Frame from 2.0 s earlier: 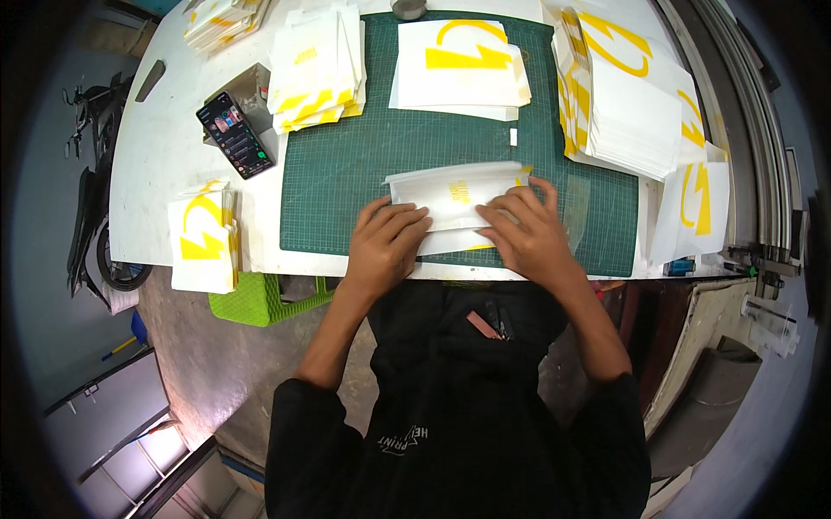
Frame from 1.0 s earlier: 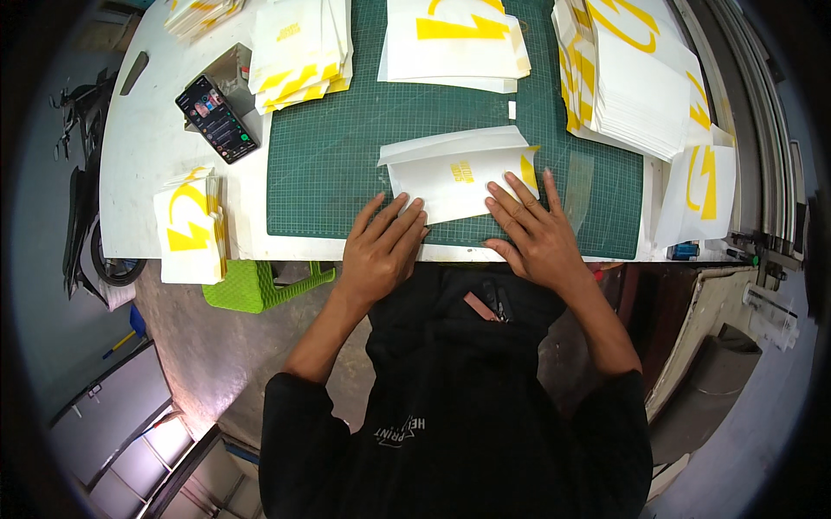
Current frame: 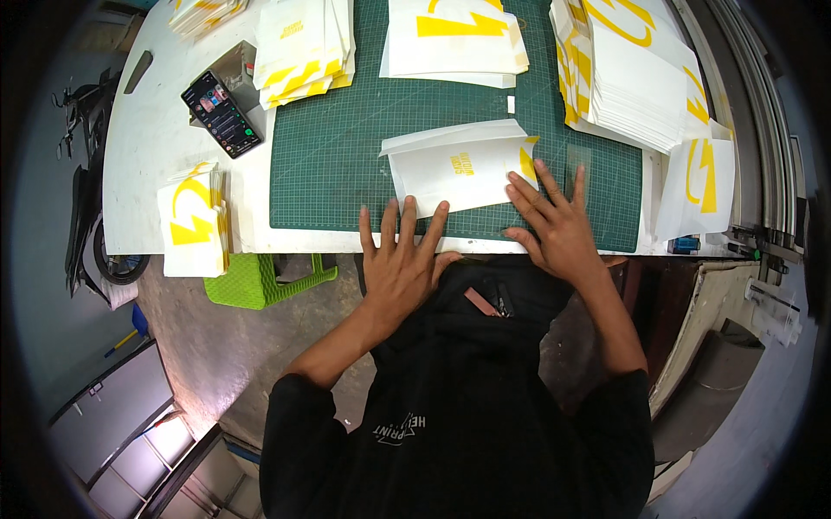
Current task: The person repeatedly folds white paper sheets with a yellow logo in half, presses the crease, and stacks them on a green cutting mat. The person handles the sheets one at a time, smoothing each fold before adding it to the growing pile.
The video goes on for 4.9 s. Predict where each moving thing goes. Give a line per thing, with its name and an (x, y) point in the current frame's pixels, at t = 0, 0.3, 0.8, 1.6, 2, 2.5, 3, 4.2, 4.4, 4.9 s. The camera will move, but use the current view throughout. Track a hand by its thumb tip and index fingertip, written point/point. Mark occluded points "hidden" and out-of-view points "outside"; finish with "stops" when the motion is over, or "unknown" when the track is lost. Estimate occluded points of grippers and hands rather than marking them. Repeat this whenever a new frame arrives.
left hand: (454, 254)/(438, 205) (476, 260)/(455, 205) (478, 253)/(464, 201) (486, 253)/(470, 203) (491, 256)/(471, 202) (492, 257)/(469, 208) (434, 217)/(441, 191) (441, 204)/(434, 164) (443, 204)/(435, 168) (445, 204)/(432, 176)
right hand: (508, 232)/(510, 189) (511, 232)/(515, 188) (472, 243)/(480, 194) (502, 209)/(511, 173) (459, 137)/(454, 124) (445, 199)/(455, 156) (445, 204)/(457, 152) (452, 153)/(447, 131) (454, 163)/(452, 153) (457, 167)/(451, 160)

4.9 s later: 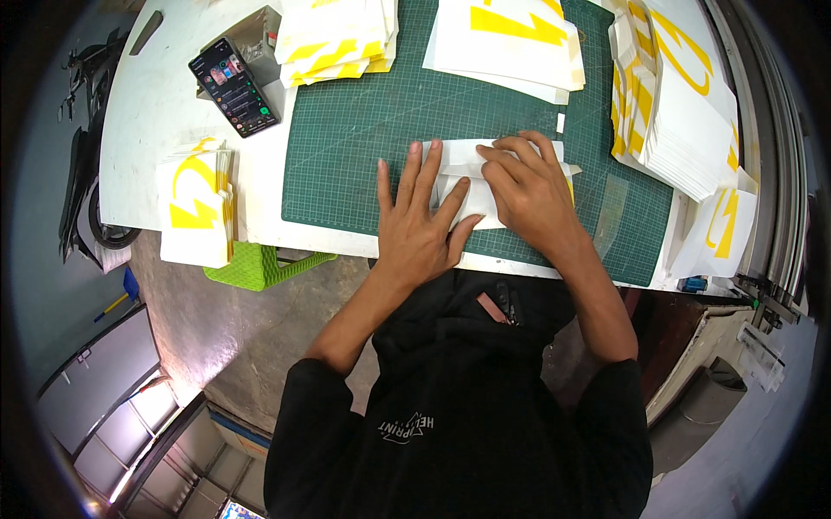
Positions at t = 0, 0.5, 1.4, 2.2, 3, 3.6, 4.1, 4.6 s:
white paper bag with yellow logo: (488, 186) (488, 184) (493, 185) (495, 184) (494, 183) (491, 182) (497, 181) (503, 176)
left hand: (475, 217)/(465, 185) (473, 216)/(461, 188) (474, 218)/(462, 181) (476, 217)/(460, 155) (475, 213)/(431, 142) (473, 212)/(456, 150) (473, 208)/(450, 140) (472, 207)/(451, 139)
right hand: (493, 179)/(489, 172) (491, 185)/(492, 177) (490, 163)/(493, 154) (487, 143)/(497, 140) (486, 146)/(497, 142) (491, 143)/(504, 136) (509, 158)/(523, 131) (540, 181)/(570, 142)

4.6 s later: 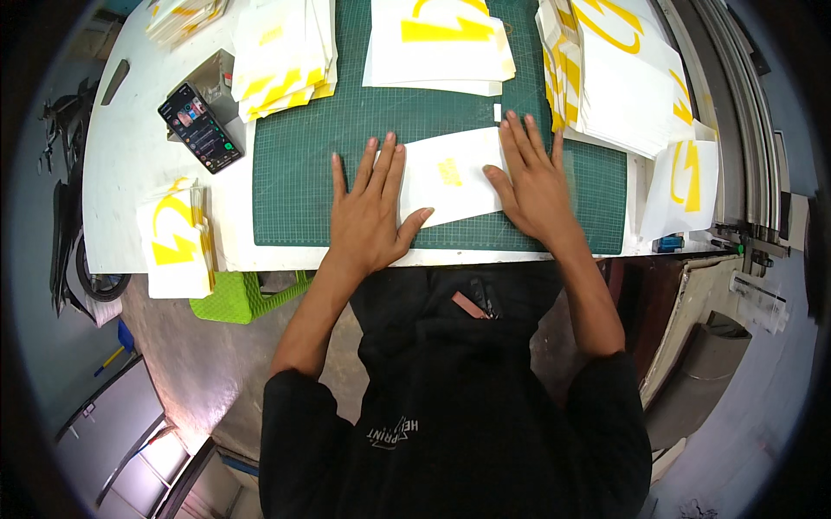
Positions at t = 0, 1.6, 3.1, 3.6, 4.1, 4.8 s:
white paper bag with yellow logo: (451, 174) (451, 175) (447, 183) (455, 175) (460, 214) (323, 93)
clear plastic creasing strip: (573, 192) (499, 119) hidden (558, 205) stops
left hand: (426, 208)/(397, 148) (426, 212)/(388, 146) (499, 106)/(460, 119) (442, 183)/(400, 158) (397, 212)/(415, 214) (279, 212)/(244, 203)
right hand: (488, 171)/(511, 129) (501, 143)/(512, 129) (371, 287)/(358, 273) (567, 205)/(586, 190) (574, 202)/(522, 154) (352, 84)/(363, 63)

